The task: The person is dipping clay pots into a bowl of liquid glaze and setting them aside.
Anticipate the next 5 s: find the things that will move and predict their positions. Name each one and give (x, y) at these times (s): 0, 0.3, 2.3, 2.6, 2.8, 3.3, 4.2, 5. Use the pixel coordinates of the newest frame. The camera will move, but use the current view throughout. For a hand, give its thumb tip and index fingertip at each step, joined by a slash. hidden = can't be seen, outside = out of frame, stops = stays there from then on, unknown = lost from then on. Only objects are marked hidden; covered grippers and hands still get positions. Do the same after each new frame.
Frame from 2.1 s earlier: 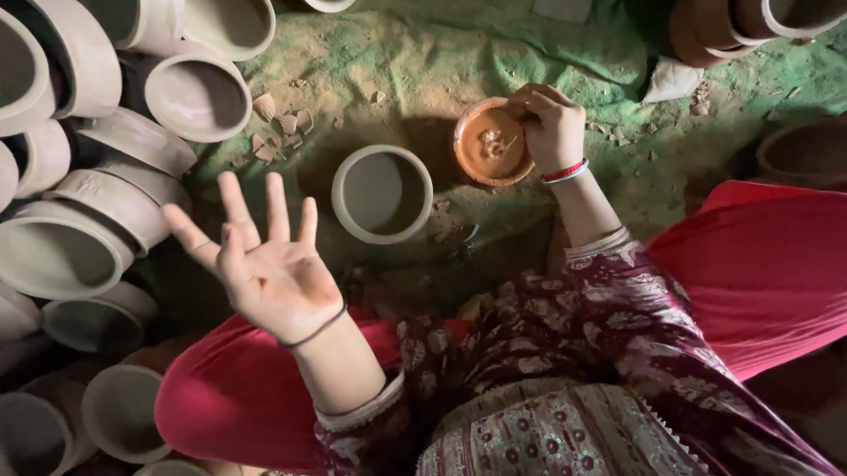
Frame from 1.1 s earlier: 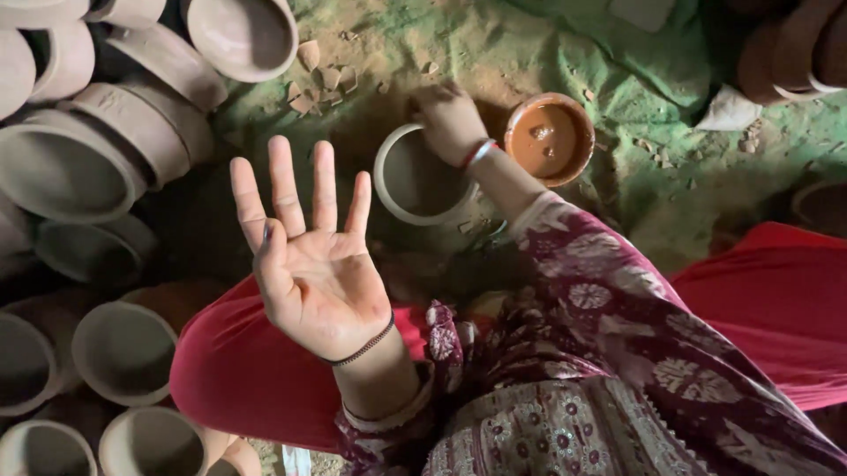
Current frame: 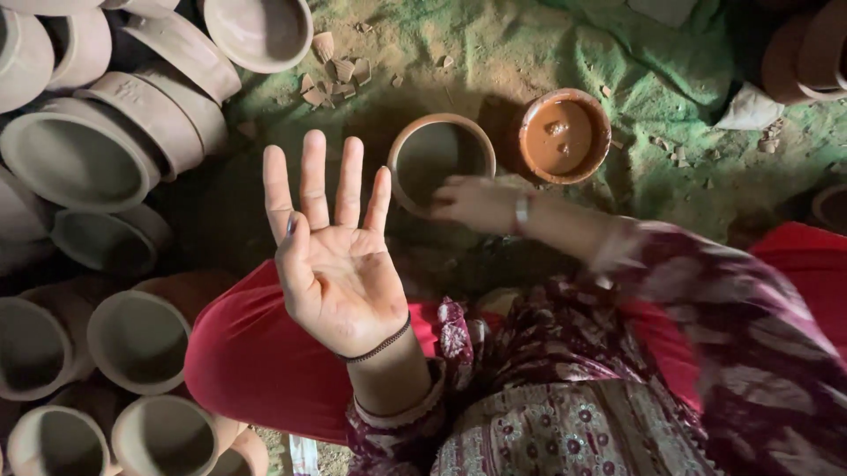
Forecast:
shallow clay pot: (441, 164) (433, 170) hidden outside outside stops
glaze-soaked rag: (443, 202) (516, 137) hidden hidden hidden (541, 107) (556, 140) (547, 129)
left hand: (289, 223)/(269, 148) (309, 210)/(295, 139) (318, 197)/(311, 171) (336, 164)/(336, 127) (376, 164)/(375, 114) (309, 205)/(300, 136) outside outside
right hand: (459, 221)/(433, 215) (511, 170)/(470, 152) unknown

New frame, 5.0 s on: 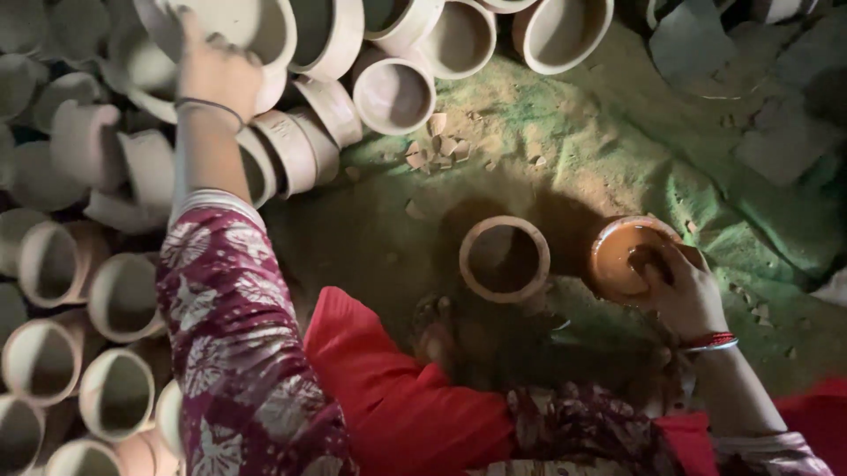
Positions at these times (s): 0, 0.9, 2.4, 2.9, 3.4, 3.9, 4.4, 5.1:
shallow clay pot: (225, 26) (450, 161) (531, 252) (551, 265) (508, 274) (544, 278) (533, 267) (532, 263)
glaze-soaked rag: (646, 259) (637, 245) (596, 230) (613, 244) (551, 287) (610, 243) (605, 236) (614, 250)
left hand: (244, 66)/(231, 79) (423, 145)/(432, 147) (480, 244)/(499, 257) (510, 257)/(522, 278) (467, 235)/(507, 230) (527, 272)/(523, 292) (489, 254)/(492, 256) (513, 244)/(528, 238)
right hand: (649, 266)/(647, 246) (638, 252)/(634, 243) (592, 263)/(582, 228) (607, 263)/(600, 243) (557, 319)/(538, 293) (613, 255)/(600, 230) (600, 264)/(594, 236) (605, 263)/(626, 236)

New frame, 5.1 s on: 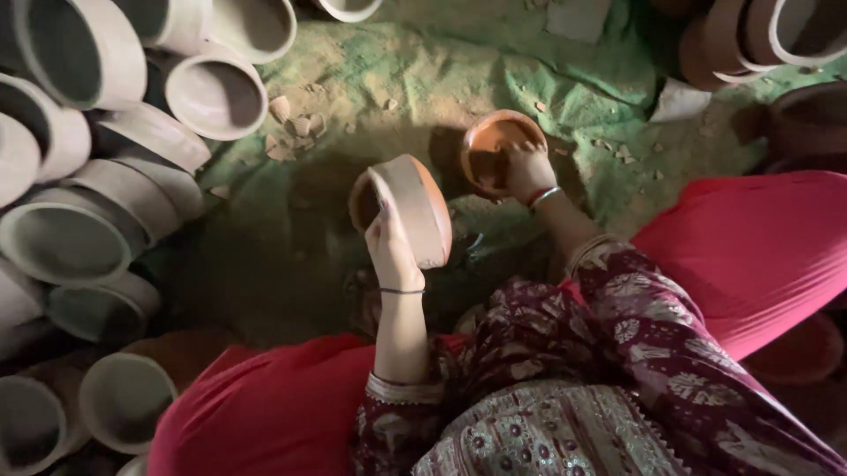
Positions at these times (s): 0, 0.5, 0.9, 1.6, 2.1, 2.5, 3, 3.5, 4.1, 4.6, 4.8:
shallow clay pot: (412, 210) (418, 207) (421, 213) (432, 206) (422, 186) (413, 183) (414, 188) (407, 194) (402, 192) (418, 200) (413, 199)
glaze-soaked rag: (495, 161) (527, 134) (533, 132) (478, 217) (485, 218) (478, 213) (476, 207) (457, 187) (474, 217) (480, 211) (469, 202)
left hand: (381, 200)/(399, 187) (371, 187)/(376, 172) (377, 198)/(389, 183) (358, 209)/(416, 175) (346, 226)/(395, 170) (342, 232)/(385, 167) (352, 236)/(380, 175) (445, 243)/(405, 180) (382, 253)/(373, 177) (386, 256)/(397, 193) (471, 265)/(415, 184)
right hand: (493, 178)/(499, 144) (523, 143)/(522, 126) (536, 134)/(530, 125) (495, 234)/(473, 215) (492, 232)/(477, 221) (485, 225)/(475, 211) (486, 219)/(472, 206) (472, 211)/(453, 192) (474, 234)/(468, 221) (491, 241)/(473, 224) (476, 226)/(458, 197)

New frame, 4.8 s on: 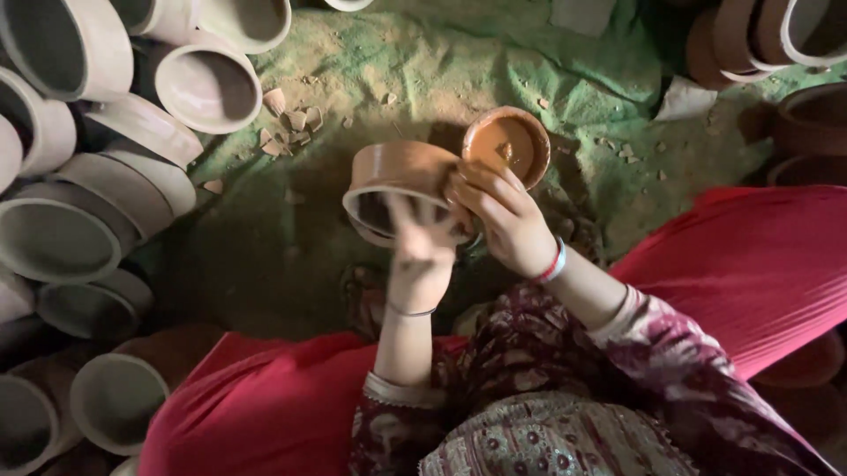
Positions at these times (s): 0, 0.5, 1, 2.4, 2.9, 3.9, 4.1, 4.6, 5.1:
shallow clay pot: (406, 189) (408, 189) (386, 188) (385, 199) (385, 199) (385, 199) (385, 199) (385, 199) (372, 198)
glaze-soaked rag: (462, 189) (480, 213) (448, 193) (346, 239) (327, 199) (380, 150) (428, 210) (413, 242) (429, 189)
left hand: (465, 252)/(406, 171) (342, 240)/(365, 173) (365, 207)/(404, 175) (551, 283)/(540, 211) (588, 299)/(576, 230) (632, 320)/(626, 260) (636, 321)/(635, 270) (651, 339)/(674, 257) (646, 341)/(655, 285)
right hand: (470, 214)/(450, 184) (483, 234)/(472, 223) (457, 221)/(437, 209) (361, 256)/(345, 252) (351, 201)/(329, 184) (400, 156)/(368, 149) (441, 220)/(431, 205) (429, 253)/(405, 253) (431, 221)/(411, 205)

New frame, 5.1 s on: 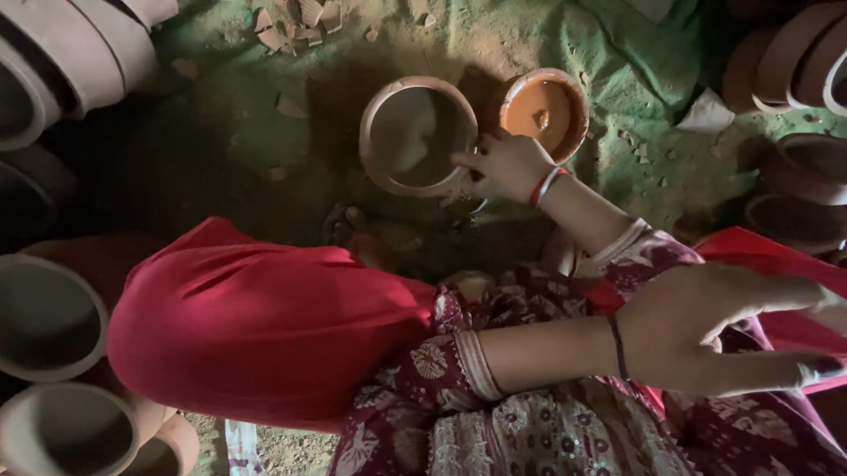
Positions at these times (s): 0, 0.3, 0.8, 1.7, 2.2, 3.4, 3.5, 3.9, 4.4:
shallow clay pot: (418, 136) (441, 141) (731, 159) (800, 174) (770, 181) (775, 165) stops
glaze-soaked rag: (486, 145) hidden hidden hidden hidden (584, 93) (594, 96) (603, 105) (605, 105)
left hand: (798, 377)/(808, 320) (800, 390)/(813, 355) (846, 362)/outside (837, 273)/(846, 229) (825, 274)/(835, 236) (363, 131)/(340, 104) (176, 62)/(138, 45) outside outside
right hand: (477, 181)/(457, 157) (510, 159)/(480, 149) (774, 175)/(769, 175) (837, 170)/outside (807, 178)/outside (583, 125)/(573, 98) (591, 129)/(580, 88) (612, 121)/(599, 93) (600, 115)/(603, 85)

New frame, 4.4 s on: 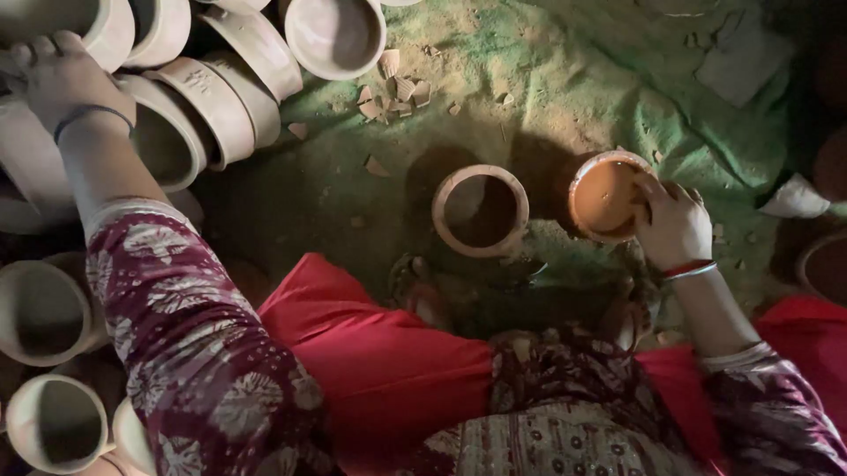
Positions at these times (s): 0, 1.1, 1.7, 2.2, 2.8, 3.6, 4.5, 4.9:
shallow clay pot: (29, 66) (306, 88) (507, 195) (507, 212) (531, 212) (550, 219) (571, 206) (516, 182)
glaze-soaked rag: (642, 198) (623, 187) (539, 234) (554, 201) (593, 184) (589, 214) (609, 197) (542, 233)
left hand: (112, 84)/(63, 45) (231, 53)/(241, 55) (452, 200)/(468, 185) (455, 221)/(461, 218) (488, 221)/(489, 243) (502, 230)/(507, 230) (531, 218)/(507, 239) (472, 178)/(490, 175)
right hand: (638, 207)/(640, 181) (613, 199)/(624, 167) (567, 244)/(552, 226) (561, 232)/(546, 211) (578, 216)/(579, 186) (585, 196)/(577, 177) (591, 195)/(585, 177) (557, 261)/(547, 247)

